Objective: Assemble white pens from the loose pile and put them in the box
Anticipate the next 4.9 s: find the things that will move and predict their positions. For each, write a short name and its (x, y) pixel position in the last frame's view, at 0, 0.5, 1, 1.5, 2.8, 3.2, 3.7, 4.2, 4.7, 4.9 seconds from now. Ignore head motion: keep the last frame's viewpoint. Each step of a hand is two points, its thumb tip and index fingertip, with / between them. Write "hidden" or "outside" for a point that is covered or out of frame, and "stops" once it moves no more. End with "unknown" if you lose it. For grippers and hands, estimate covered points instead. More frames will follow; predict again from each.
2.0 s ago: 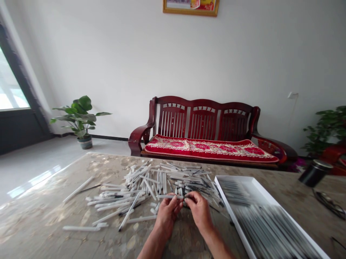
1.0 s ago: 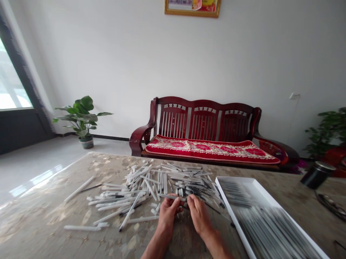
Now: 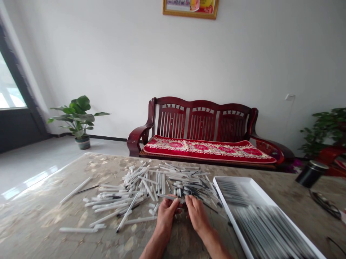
white pen: (176, 199) (176, 199) (179, 198) (183, 218) (167, 190) (168, 192) (170, 193) (174, 196) (176, 194) (177, 197)
left hand: (179, 198)/(176, 198) (180, 199)/(177, 200) (182, 200)/(181, 199) (183, 201)/(184, 209) (161, 191)/(161, 191) (166, 191)/(164, 191) (169, 194)/(167, 192) (174, 196)/(172, 194) (172, 194)/(170, 193) (176, 196)/(174, 194)
right hand: (185, 195)/(184, 205) (184, 195)/(185, 206) (187, 191)/(190, 206) (187, 189)/(187, 201) (182, 184)/(184, 184) (180, 188)/(181, 187) (181, 189)/(183, 191) (185, 192)/(187, 196) (189, 193)/(189, 186) (185, 199)/(183, 197)

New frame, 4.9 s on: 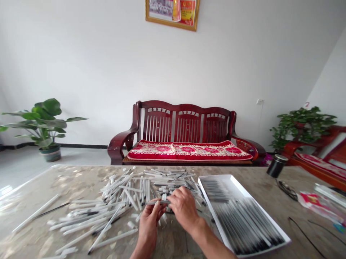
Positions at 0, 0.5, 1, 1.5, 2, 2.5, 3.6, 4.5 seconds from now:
white pen: (162, 203) (214, 184) (215, 188) hidden hidden hidden hidden hidden
white pen: hidden hidden hidden hidden hidden (152, 202) (145, 202) (144, 203)
left hand: (160, 202)/(159, 201) (157, 201)/(154, 198) (156, 201)/(154, 200) (154, 200)/(153, 200) (154, 200)/(153, 200) (154, 198)/(155, 198) (148, 198)/(146, 199) (145, 198)/(144, 202)
right hand: (170, 204)/(167, 202) (219, 188)/(217, 189) (225, 192)/(221, 194) (211, 185)/(207, 185) (172, 185)/(171, 184) (163, 198)/(159, 199) (187, 198)/(185, 196) (183, 204)/(179, 205)

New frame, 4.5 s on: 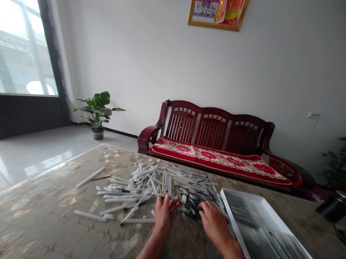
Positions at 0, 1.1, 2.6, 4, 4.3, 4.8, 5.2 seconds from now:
white pen: (167, 196) (170, 197) (171, 197) (177, 200) (179, 201) stops
left hand: (169, 192)/(167, 195) (175, 194)/(172, 197) (174, 194)/(170, 195) (179, 198)/(175, 199) (182, 200)/(178, 201) stops
right hand: (204, 211)/(199, 211) (198, 209)/(191, 211) (190, 203)/(189, 201) (189, 204)/(186, 201) (191, 201)/(186, 198) (191, 201)/(188, 209) (189, 202)/(187, 209)

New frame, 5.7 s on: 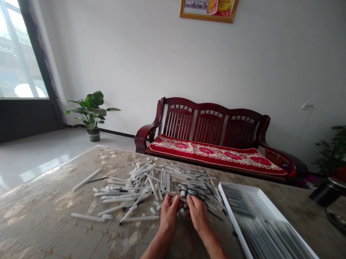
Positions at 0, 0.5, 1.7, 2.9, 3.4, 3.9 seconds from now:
white pen: (177, 197) (178, 197) (191, 198) (199, 213) (244, 195) hidden
left hand: (180, 196)/(177, 197) (176, 193)/(175, 193) (184, 203)/(187, 200) (193, 215)/(195, 211) (177, 199)/(176, 192) (171, 195)/(170, 189)
right hand: (188, 196)/(185, 206) (188, 195)/(183, 206) (198, 193)/(196, 193) (207, 214)/(205, 216) (251, 197)/(248, 197) (239, 192)/(234, 190)

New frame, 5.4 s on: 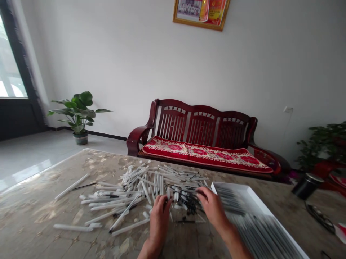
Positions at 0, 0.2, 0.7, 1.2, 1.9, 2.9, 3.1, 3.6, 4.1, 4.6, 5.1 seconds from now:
black pen tip: hidden hidden hidden hidden hidden hidden (185, 215) (182, 197) (179, 198) hidden hidden
left hand: (170, 200)/(171, 199) (167, 195)/(168, 198) (169, 195)/(167, 195) (166, 194)/(165, 197) (169, 194)/(166, 196) (169, 194)/(167, 196) (169, 195)/(166, 196) (171, 196)/(169, 196) stops
right hand: (198, 196)/(194, 194) (208, 205)/(205, 203) (209, 205)/(204, 203) (199, 210)/(193, 210) (197, 208)/(192, 209) (184, 208)/(181, 209) (189, 217)/(184, 218) (182, 200)/(179, 201) (180, 199)/(177, 197) (179, 196)/(177, 201) (180, 194)/(178, 204)

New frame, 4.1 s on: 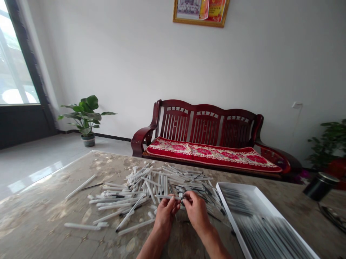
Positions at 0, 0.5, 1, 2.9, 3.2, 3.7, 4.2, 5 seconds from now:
white pen: (171, 198) (172, 197) (173, 197) (159, 204) (154, 199) (181, 189) (184, 195) (190, 207)
right hand: (185, 200)/(182, 198) (184, 196)/(181, 201) (184, 195)/(182, 204) (167, 205)/(161, 204) (159, 209)/(152, 208) (191, 182)/(191, 183) (189, 188)/(189, 190) (195, 203)/(192, 202)

